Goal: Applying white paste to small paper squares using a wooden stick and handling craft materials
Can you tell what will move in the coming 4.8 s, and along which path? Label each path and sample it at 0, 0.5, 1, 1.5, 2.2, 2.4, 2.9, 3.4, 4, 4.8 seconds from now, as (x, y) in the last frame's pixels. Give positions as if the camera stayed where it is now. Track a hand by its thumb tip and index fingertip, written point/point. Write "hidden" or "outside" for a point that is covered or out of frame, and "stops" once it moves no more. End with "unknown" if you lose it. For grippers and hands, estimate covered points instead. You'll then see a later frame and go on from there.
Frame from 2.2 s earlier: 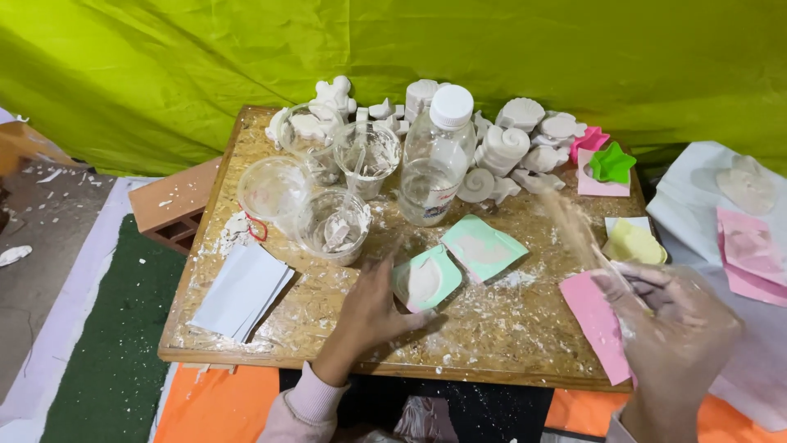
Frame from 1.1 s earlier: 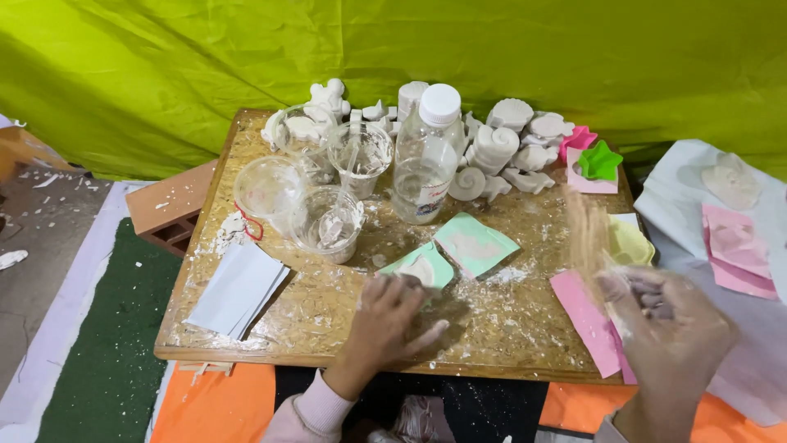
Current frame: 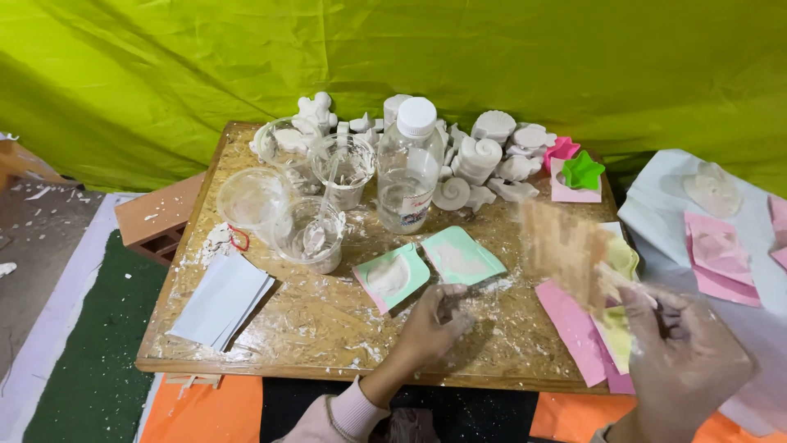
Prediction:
woven popsicle-stick fan: (566, 251) (471, 374) (475, 323) (548, 229) (487, 314) (487, 320) (492, 290) (515, 278) (469, 290) (496, 280)
green paper square with long paste smear: (461, 256) (453, 281) (445, 278) stops
plastic cup with white paste and stick: (311, 234) (311, 234) (311, 234) (311, 234) (311, 234) (310, 236) (324, 237) (317, 220) (310, 211) (302, 220)
left hand: (472, 316)/(461, 291) (431, 353)/(420, 323) (372, 311)/(368, 309) (373, 302)/(364, 308) (332, 257)/(290, 240) (323, 254)/(282, 243) (336, 258)/(304, 256) (336, 242)/(323, 237) (333, 233)/(319, 229) (244, 226)/(237, 206)
right hand: (628, 284)/(645, 285) (549, 345)/(561, 327) (538, 351)/(541, 343) (585, 252)/(597, 238) (559, 273)/(562, 265) (567, 294)/(569, 284) (568, 286)/(577, 291) (592, 282)/(605, 282) (542, 277)/(555, 270) (572, 274)/(581, 273)

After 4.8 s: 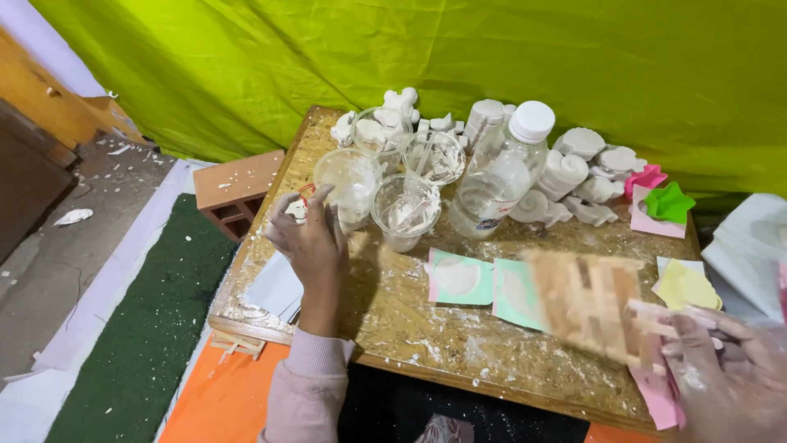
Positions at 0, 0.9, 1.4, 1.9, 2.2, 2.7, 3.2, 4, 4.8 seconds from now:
woven popsicle-stick fan: (587, 304) (600, 307) (609, 320) (590, 345) (605, 316) (609, 309) (577, 339) (543, 376) (546, 327)
clear plastic cup with white residue: (347, 186) (325, 211) (308, 228) (296, 218) (318, 202) (317, 201) (328, 210) (321, 210) (321, 209)
left hand: (333, 209)/(330, 189) (359, 239)/(299, 210) (333, 221)/(288, 203) (329, 220)/(286, 207) (350, 229)/(290, 202) (350, 235)/(305, 213) (370, 255)/(315, 209) (362, 248)/(314, 217) (359, 236)/(288, 204)
right hand: (682, 311)/(691, 312) (696, 338)/(714, 337) (714, 362)/(689, 373) (696, 347)/(692, 363) (705, 340)/(716, 332) (708, 339)/(727, 343) (679, 354)/(683, 347) (659, 387)/(655, 371) (654, 364)/(663, 357)

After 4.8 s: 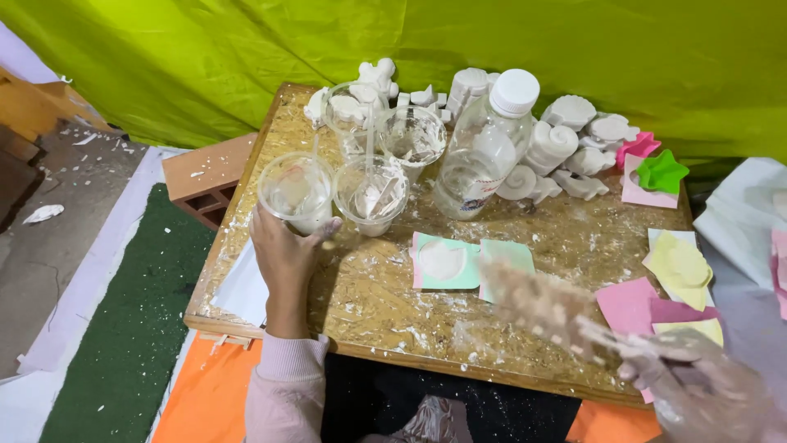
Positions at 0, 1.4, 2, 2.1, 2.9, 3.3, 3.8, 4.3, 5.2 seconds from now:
woven popsicle-stick fan: (536, 308) (583, 325) (535, 419) (644, 317) (625, 343) (510, 392) (646, 340) outside (572, 351)
green paper square with round paste patch: (445, 262) (449, 269) (443, 276) (444, 278) (441, 281) stops
left hand: (339, 220)/(260, 190) (423, 275)/(405, 248) (397, 269)/(398, 283) (398, 273)/(401, 286) (395, 281)/(396, 281) (394, 276)/(394, 280) (396, 278)/(398, 288) (394, 276)/(396, 278) (397, 277)/(398, 279)
right hand: (648, 343)/(657, 336) (675, 365)/(695, 371) (651, 410)/(671, 402) (695, 371)/(721, 385) (665, 401)/(691, 410) (622, 421)/(642, 421) (654, 388)/(680, 402) outside/(629, 442) (640, 408)/(665, 420)

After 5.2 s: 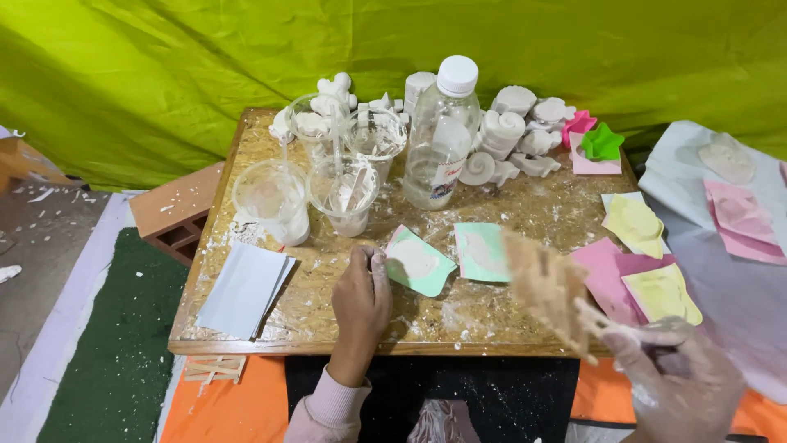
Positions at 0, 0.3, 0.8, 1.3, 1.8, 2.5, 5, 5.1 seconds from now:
woven popsicle-stick fan: (546, 290) (525, 301) (549, 277) (509, 314) (577, 262) (604, 249) (623, 261) (495, 337)
right hand: (612, 326)/(635, 331) (611, 338)/(632, 335) (619, 308)/(649, 319) (601, 329)/(618, 319) (636, 300)/(664, 309) (637, 295)/(664, 304) (635, 306)/(655, 313) (603, 356)/(613, 341)

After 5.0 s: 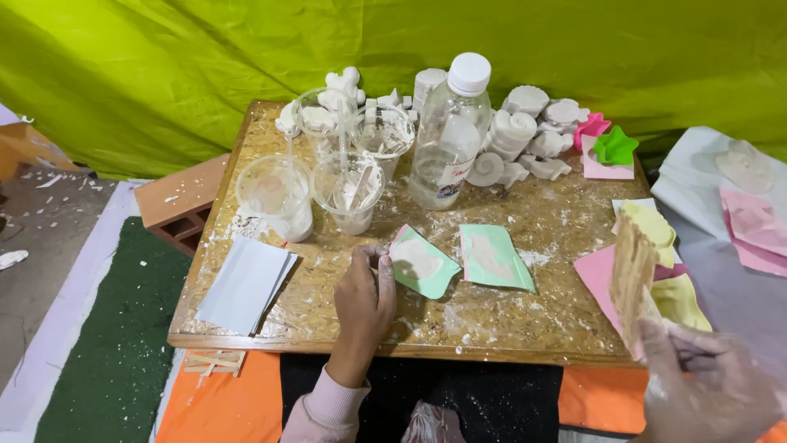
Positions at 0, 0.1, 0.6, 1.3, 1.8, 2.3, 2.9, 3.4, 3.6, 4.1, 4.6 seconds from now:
woven popsicle-stick fan: (633, 277) (498, 348) (551, 296) (525, 316) (539, 301) (503, 364) (497, 396) (580, 279) (486, 378) (558, 297) (514, 371)
right hand: (644, 324)/(665, 333) (609, 375)/(620, 359) (622, 329)/(645, 335) (610, 348)/(630, 342) (615, 347)/(631, 348) (606, 360)/(625, 353) (619, 382)/(627, 363) (634, 325)/(653, 339) (598, 377)/(622, 369) (646, 345)/(653, 340) (638, 360)/(625, 369)

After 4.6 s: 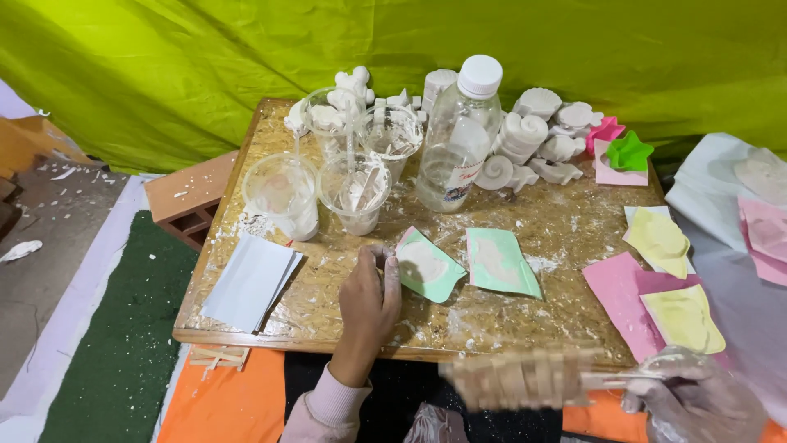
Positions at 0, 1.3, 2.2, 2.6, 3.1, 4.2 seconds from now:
woven popsicle-stick fan: (519, 379) (508, 374) (597, 264) (558, 279) (584, 265) (591, 262)
green paper square with round paste patch: (428, 265) (427, 264) (427, 266) (426, 263) (427, 248) (421, 248)
left hand: (390, 260)/(388, 261) (391, 262)/(388, 264) (391, 262)/(383, 249) (399, 252)/(397, 244) (399, 249)/(395, 239) (468, 287)/(486, 271)
right hand: (648, 373)/(635, 382) (624, 378)/(644, 361) (659, 332)/(684, 322) (640, 338)/(668, 310) (681, 312)/(715, 315) (680, 321)/(704, 321)

